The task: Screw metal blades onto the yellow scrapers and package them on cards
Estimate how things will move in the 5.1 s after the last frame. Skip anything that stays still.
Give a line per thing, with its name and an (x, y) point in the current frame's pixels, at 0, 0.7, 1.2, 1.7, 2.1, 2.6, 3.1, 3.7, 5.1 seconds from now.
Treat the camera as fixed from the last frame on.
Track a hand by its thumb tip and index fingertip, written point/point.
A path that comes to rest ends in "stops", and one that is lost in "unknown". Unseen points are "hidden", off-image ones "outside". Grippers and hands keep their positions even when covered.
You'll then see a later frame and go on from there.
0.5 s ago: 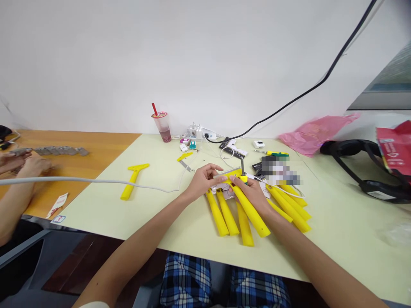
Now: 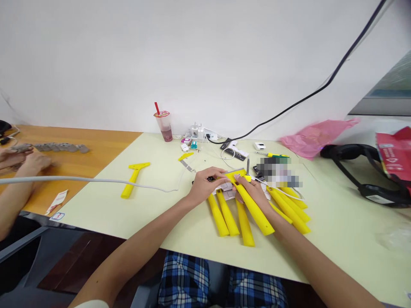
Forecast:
yellow scraper: (249, 203) (248, 199) (246, 200) (244, 201) (246, 207) (247, 206) (248, 202) (247, 205) (175, 164)
green and yellow screwdriver: (248, 179) (247, 177) (248, 178) (249, 179) (254, 180) (257, 178) (260, 177) (258, 184) (199, 147)
metal scraper blade: (234, 171) hidden hidden hidden hidden hidden hidden hidden (181, 143)
left hand: (231, 179)/(227, 179) (225, 177)/(228, 176) (225, 178)/(229, 176) (225, 177)/(227, 164) (225, 180)/(237, 169) (232, 184)/(248, 166) (234, 189)/(254, 165) (244, 191)/(245, 165) (177, 157)/(176, 145)
right hand: (232, 174)/(235, 186) (234, 173)/(234, 184) (235, 175)/(235, 183) (234, 177)/(235, 185) (239, 175)/(235, 184) (245, 171)/(244, 183) (249, 172)/(254, 186) (245, 179)/(246, 188) (192, 152)/(195, 150)

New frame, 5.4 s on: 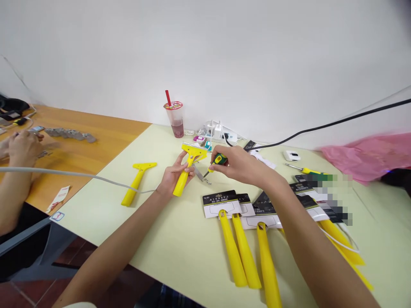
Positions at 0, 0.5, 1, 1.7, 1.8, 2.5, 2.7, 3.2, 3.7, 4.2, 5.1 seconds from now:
yellow scraper: (186, 172) (186, 171) (188, 173) (186, 174) (185, 174) (191, 178) (191, 180) (191, 182) stops
green and yellow screwdriver: (219, 160) (215, 163) (237, 147) (216, 163) (216, 164) (233, 146) (232, 146) (226, 149) stops
metal scraper blade: (195, 146) (196, 146) (200, 148) (197, 147) (197, 148) (211, 157) (212, 158) (214, 163) (214, 164) (216, 165) (217, 166)
left hand: (189, 164)/(189, 148) (190, 165)/(189, 149) (191, 169)/(193, 150) (191, 166)/(190, 147) (191, 166)/(190, 147) (196, 173)/(201, 158) (197, 174)/(202, 159) (196, 175)/(203, 161) (197, 176)/(204, 162) stops
right hand: (210, 166)/(213, 163) (208, 170)/(210, 168) (226, 151)/(229, 149) (209, 170)/(211, 166) (208, 170)/(210, 166) (222, 153)/(225, 148) (220, 153)/(223, 149) (218, 155)/(219, 152) stops

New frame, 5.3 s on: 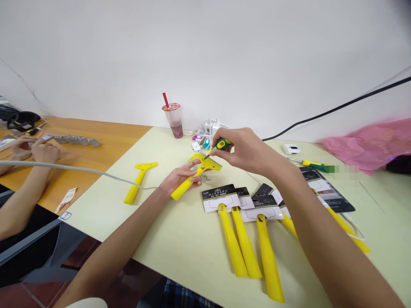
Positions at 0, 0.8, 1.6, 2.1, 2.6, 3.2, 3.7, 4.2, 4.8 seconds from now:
green and yellow screwdriver: (220, 145) (220, 146) (220, 146) (218, 148) (210, 148) (207, 152) (202, 152) (212, 151) (208, 153)
left hand: (198, 173)/(204, 161) (198, 173)/(205, 160) (198, 173)/(205, 161) (201, 173)/(202, 163) (203, 171)/(202, 163) (198, 166)/(196, 158) (198, 163)/(195, 161) stops
right hand: (214, 152)/(214, 149) (213, 152)/(213, 149) (213, 152)/(213, 150) (209, 150)/(215, 149) (209, 152)/(204, 152) (209, 157)/(202, 155) (207, 154)/(200, 159) (213, 153)/(207, 155) (216, 153)/(205, 159)

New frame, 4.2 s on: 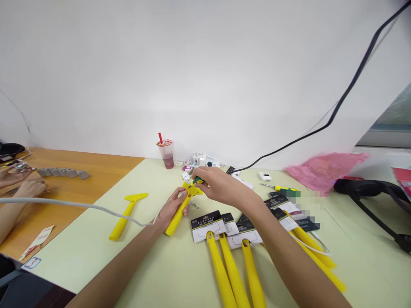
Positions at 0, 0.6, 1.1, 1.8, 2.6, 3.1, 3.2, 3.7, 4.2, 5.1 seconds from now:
right hand: (200, 182)/(194, 185) (202, 183)/(194, 188) (199, 183)/(197, 187) (199, 182)/(197, 183) (193, 179)/(202, 174) (195, 177)/(194, 177) (198, 177)/(194, 176) (198, 179)/(189, 175) (193, 180)/(183, 175) (192, 179)/(186, 176)

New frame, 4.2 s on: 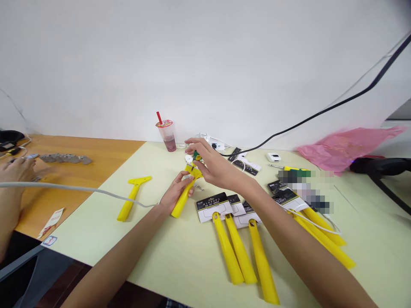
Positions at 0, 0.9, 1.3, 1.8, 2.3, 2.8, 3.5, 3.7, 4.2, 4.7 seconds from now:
green and yellow screwdriver: (197, 157) (198, 158) (198, 161) (196, 160) (197, 159) (198, 160) (203, 163) (205, 163) (204, 160) (209, 170)
left hand: (196, 177)/(189, 175) (195, 177)/(189, 175) (195, 177)/(189, 175) (196, 178)/(190, 176) (196, 178)/(190, 176) (197, 178)/(190, 176) (195, 176)/(188, 175) (196, 177)/(189, 175) (191, 173)/(185, 172) (188, 172)/(183, 169)
right hand: (197, 162)/(186, 157) (196, 161)/(189, 158) (195, 162)/(191, 161) (192, 164)/(189, 159) (195, 164)/(188, 154) (191, 165)/(193, 159) (200, 167)/(200, 165) (199, 168)/(202, 165) (198, 165)/(203, 165) (202, 176)/(209, 173)

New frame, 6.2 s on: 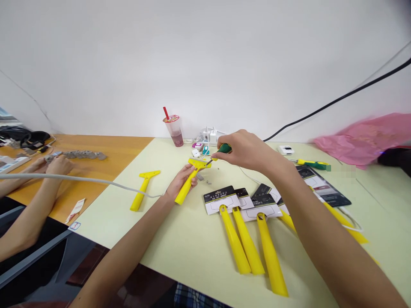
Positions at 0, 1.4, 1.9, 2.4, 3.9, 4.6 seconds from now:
green and yellow screwdriver: (223, 150) (222, 150) (222, 152) (221, 153) (216, 152) (212, 151)
right hand: (215, 155)/(223, 155) (214, 155)/(222, 155) (214, 156)/(220, 156) (214, 156)/(222, 157) (210, 156)/(213, 152) (210, 156)/(206, 152)

